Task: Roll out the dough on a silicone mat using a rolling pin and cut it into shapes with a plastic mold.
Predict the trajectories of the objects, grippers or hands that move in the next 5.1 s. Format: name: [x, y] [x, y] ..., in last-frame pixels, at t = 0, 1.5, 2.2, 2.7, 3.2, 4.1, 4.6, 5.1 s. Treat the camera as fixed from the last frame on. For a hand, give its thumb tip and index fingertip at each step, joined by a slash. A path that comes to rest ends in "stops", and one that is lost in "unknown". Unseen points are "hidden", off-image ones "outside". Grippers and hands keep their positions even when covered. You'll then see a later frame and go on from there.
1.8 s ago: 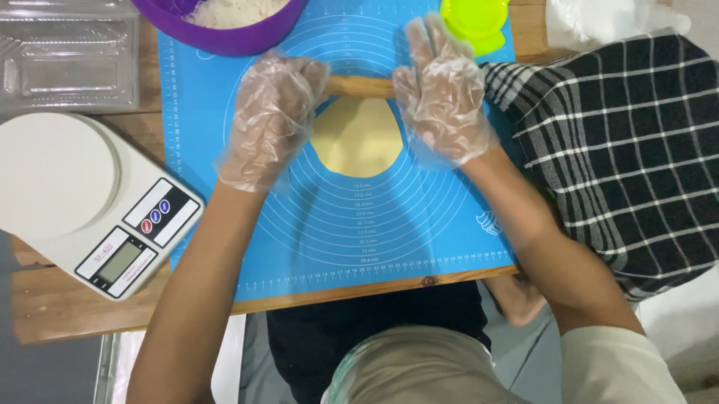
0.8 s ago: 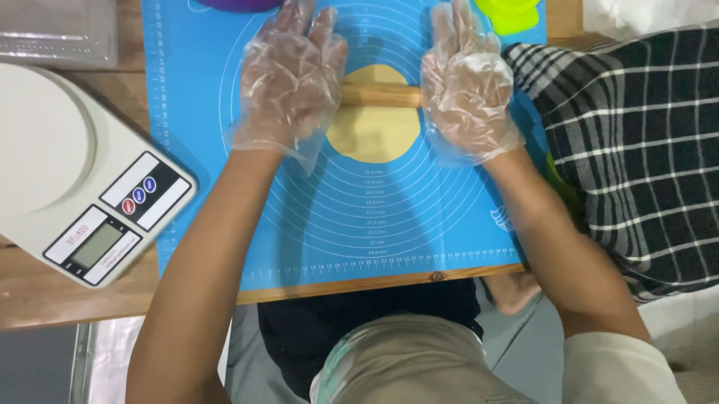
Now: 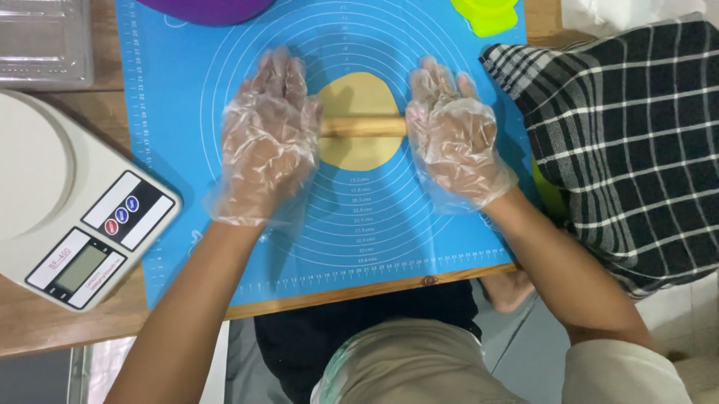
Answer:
wooden rolling pin: [363, 127] [365, 183] [360, 131] [370, 147] [386, 161] [371, 156] [375, 125] [374, 131]
left hand: [317, 102]/[294, 56] [303, 210]/[305, 158] [319, 128]/[301, 91] [345, 171]/[317, 120] [370, 200]/[341, 146] [332, 172]/[315, 126] [341, 91]/[316, 43] [336, 110]/[312, 61]
right hand: [452, 89]/[424, 67] [420, 182]/[437, 150] [401, 34]/[399, 6] [452, 39]/[420, 17] [452, 85]/[438, 46] [419, 152]/[423, 107] [434, 80]/[432, 29] [421, 106]/[420, 62]

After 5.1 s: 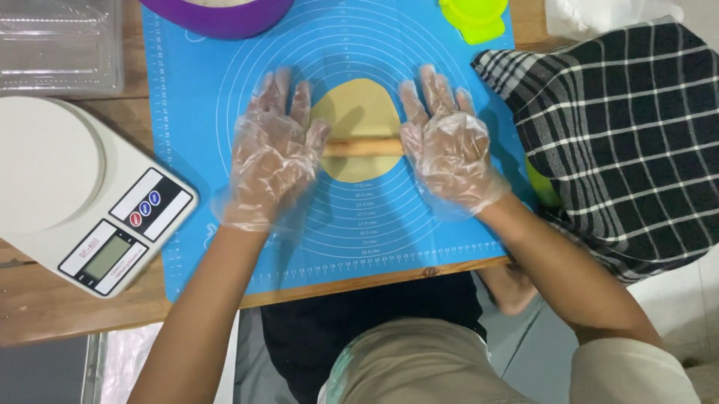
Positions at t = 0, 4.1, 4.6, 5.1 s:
wooden rolling pin: [363, 146] [354, 82] [355, 94] [358, 118]
left hand: [326, 127]/[304, 83] [327, 121]/[318, 70] [275, 94]/[298, 60] [321, 160]/[305, 107]
right hand: [406, 123]/[403, 82] [385, 73]/[378, 28] [447, 79]/[419, 11] [435, 82]/[407, 72]

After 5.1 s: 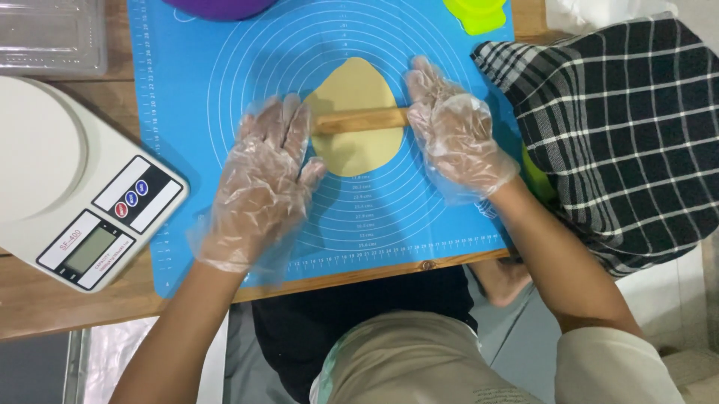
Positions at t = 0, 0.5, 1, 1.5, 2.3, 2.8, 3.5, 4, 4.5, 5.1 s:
wooden rolling pin: [359, 120] [361, 136] [365, 152] [364, 157] [368, 194] [452, 119] [469, 122] stops
left hand: [321, 163]/[305, 108] [316, 187]/[309, 133] [316, 204]/[311, 151] [324, 205]/[311, 152] [283, 146]/[281, 161] [317, 59]/[343, 49] [323, 81]/[331, 75] [313, 75]/[320, 93] [287, 104]/[297, 97] [282, 91]/[292, 105]
right hand: [438, 85]/[411, 75] [425, 123]/[422, 84] [414, 159]/[421, 107] [426, 157]/[416, 121] [423, 196]/[428, 157] [484, 178]/[493, 147] [393, 155]/[407, 101] [380, 125]/[372, 123] [394, 107]/[380, 92] [386, 47]/[361, 75]

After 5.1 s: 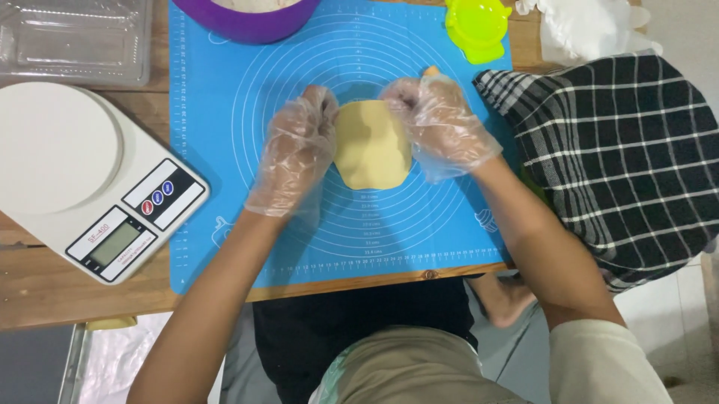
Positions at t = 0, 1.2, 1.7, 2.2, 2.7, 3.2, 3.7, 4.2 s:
wooden rolling pin: [433, 73] [455, 131] [387, 176] [408, 131] [403, 102] [398, 104] [392, 100] [405, 98]
left hand: [316, 118]/[325, 130] [391, 217]/[388, 182] [367, 206]/[344, 148] [360, 99]/[357, 90] [372, 76]/[352, 33] [368, 68]/[349, 25] [311, 99]/[329, 70] [335, 95]/[317, 118]
right hand: [410, 82]/[387, 105] [453, 151]/[464, 132] [405, 174]/[411, 137] [432, 92]/[455, 47] [433, 51]/[461, 17] [438, 36]/outside [423, 118]/[422, 76] [431, 100]/[428, 110]

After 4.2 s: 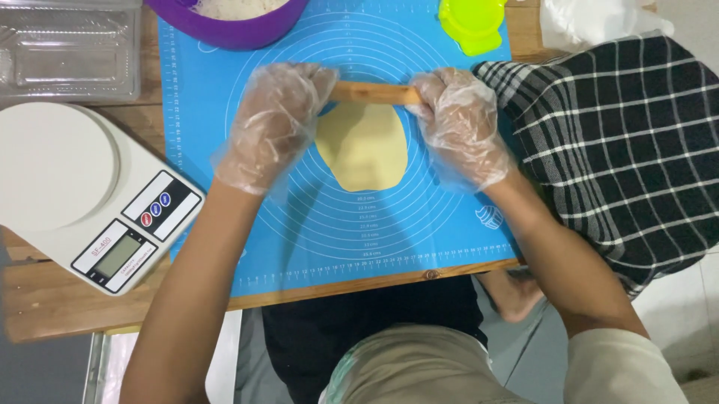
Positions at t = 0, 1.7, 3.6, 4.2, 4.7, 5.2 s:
wooden rolling pin: [375, 93] [367, 118] [350, 68] [358, 94] [353, 122] [344, 143]
left hand: [318, 92]/[301, 116] [298, 155]/[315, 112] [298, 71]/[305, 68] [285, 96]/[286, 54] [266, 97]/[295, 79] [274, 119]/[284, 93]
right hand: [422, 91]/[419, 102] [393, 142]/[392, 96] [386, 69]/[387, 70] [441, 69]/[409, 44] [390, 142]/[384, 103] [383, 193]/[376, 144]

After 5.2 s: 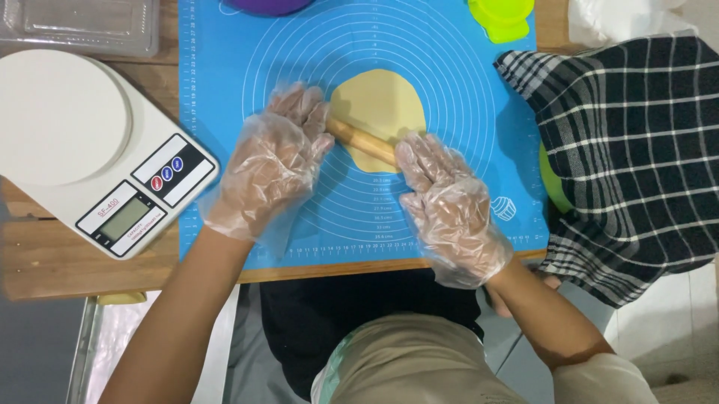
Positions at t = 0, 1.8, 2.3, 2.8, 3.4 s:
wooden rolling pin: [366, 143] [384, 114] [390, 138] [389, 150] [384, 168]
left hand: [295, 112]/[306, 84] [311, 140]/[310, 88] [342, 190]/[352, 150] [357, 176]/[335, 131] [356, 209]/[338, 161]
right hand: [402, 197]/[399, 146] [446, 96]/[429, 93] [436, 164]/[435, 122] [451, 157]/[454, 114] [437, 180]/[439, 137]

